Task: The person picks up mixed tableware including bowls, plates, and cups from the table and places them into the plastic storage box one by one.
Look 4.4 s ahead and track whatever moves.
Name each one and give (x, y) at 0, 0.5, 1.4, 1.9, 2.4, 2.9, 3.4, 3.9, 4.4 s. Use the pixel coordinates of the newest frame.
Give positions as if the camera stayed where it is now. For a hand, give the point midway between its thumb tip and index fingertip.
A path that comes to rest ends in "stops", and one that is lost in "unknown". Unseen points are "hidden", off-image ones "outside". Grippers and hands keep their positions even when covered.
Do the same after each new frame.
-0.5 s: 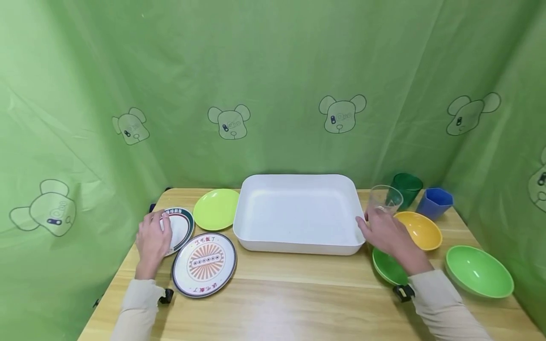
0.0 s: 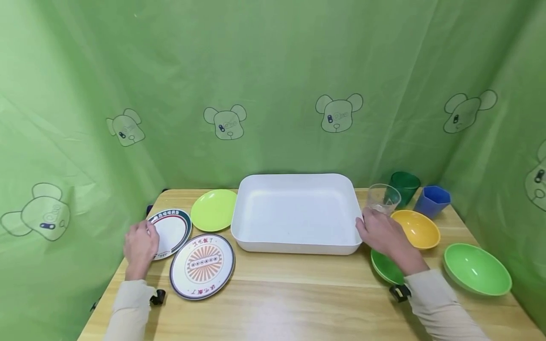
white plate with teal rim: (166, 234) (165, 235) (165, 235) (163, 235) (162, 235) (160, 229) (161, 227) (165, 219) (173, 212)
left hand: (162, 220) (157, 227) (155, 245) (147, 241) (144, 239) (144, 235) (145, 232) (148, 224) (157, 216)

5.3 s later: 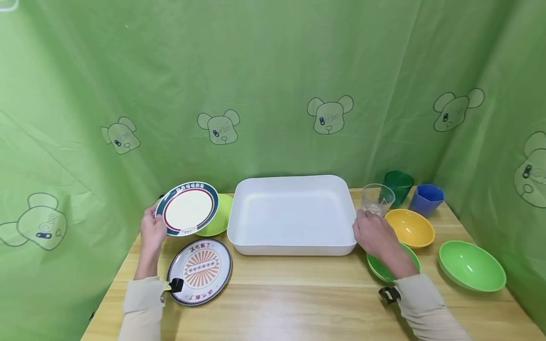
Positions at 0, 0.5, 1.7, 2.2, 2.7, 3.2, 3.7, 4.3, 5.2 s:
white plate with teal rim: (187, 208) (202, 204) (237, 200) (248, 198) (261, 200) (271, 199) (278, 199) (281, 199) (293, 202)
left hand: (172, 210) (187, 204) (223, 194) (234, 193) (247, 193) (256, 192) (263, 191) (266, 192) (277, 192)
right hand: (369, 220) (368, 219) (368, 220) (368, 219) (368, 219) (369, 220) (368, 219) (357, 206) (335, 189)

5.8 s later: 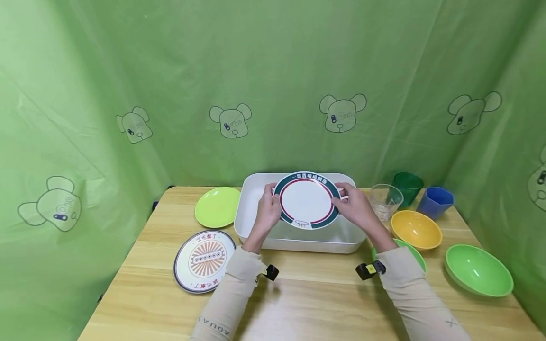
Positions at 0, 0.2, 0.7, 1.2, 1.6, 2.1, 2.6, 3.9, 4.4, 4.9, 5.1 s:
white plate with teal rim: (306, 201) (307, 200) (308, 197) (314, 195) (315, 197) (316, 202) (316, 205) stops
left hand: (291, 189) (291, 189) (292, 192) (284, 192) (271, 193) (242, 195) (222, 200) (198, 231) (199, 237) (199, 240) (200, 242)
right hand: (347, 191) (347, 191) (348, 187) (353, 185) (353, 187) (353, 191) (353, 195) (351, 201) (349, 204) (348, 200) (348, 196)

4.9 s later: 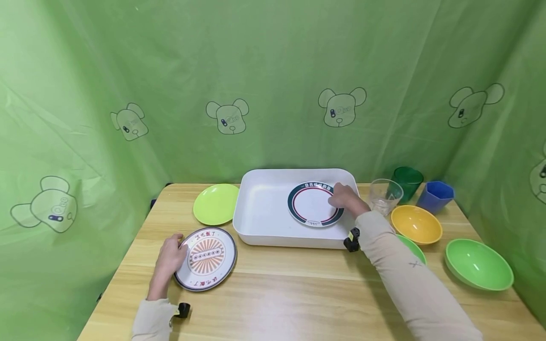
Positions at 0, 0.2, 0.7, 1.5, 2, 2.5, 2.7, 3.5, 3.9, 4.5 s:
white plate with orange sunburst: (206, 258) (206, 257) (206, 259) (203, 256) (200, 247) (199, 235) (199, 230) (204, 215) (211, 208) (228, 200)
left hand: (198, 238) (199, 241) (198, 243) (193, 240) (188, 237) (184, 230) (184, 227) (188, 215) (194, 206) (213, 198)
right hand: (348, 195) (348, 192) (351, 186) (360, 189) (370, 194) (374, 199) (375, 200) (375, 215) stops

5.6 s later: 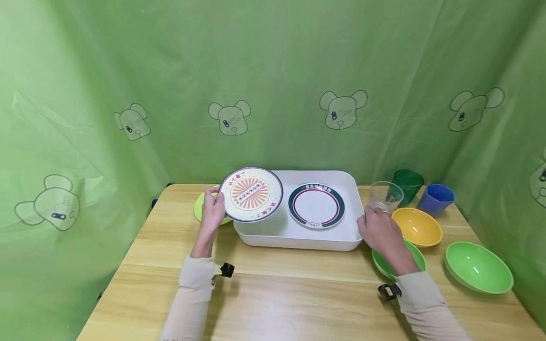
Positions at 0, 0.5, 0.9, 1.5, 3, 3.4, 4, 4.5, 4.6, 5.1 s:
white plate with orange sunburst: (251, 193) (260, 193) (264, 195) (274, 195) (302, 198) (306, 199) (308, 200) (311, 197) (312, 198) (317, 195)
left hand: (235, 191) (243, 189) (248, 190) (257, 189) (284, 190) (290, 191) (293, 192) (288, 191) (285, 190) (262, 186)
right hand: (375, 217) (375, 217) (375, 217) (375, 216) (348, 186) (346, 188) (349, 190) (351, 186) (352, 185) (355, 183)

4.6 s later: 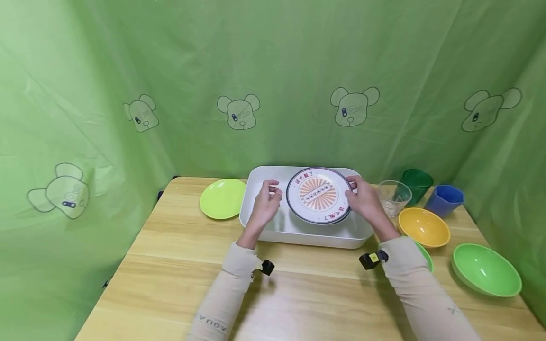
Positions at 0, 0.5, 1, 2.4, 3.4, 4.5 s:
left hand: (292, 187) (269, 182) (245, 183) (219, 188) (220, 201) (215, 199)
right hand: (360, 184) (363, 182) (362, 184) (359, 195) (356, 200) (359, 193)

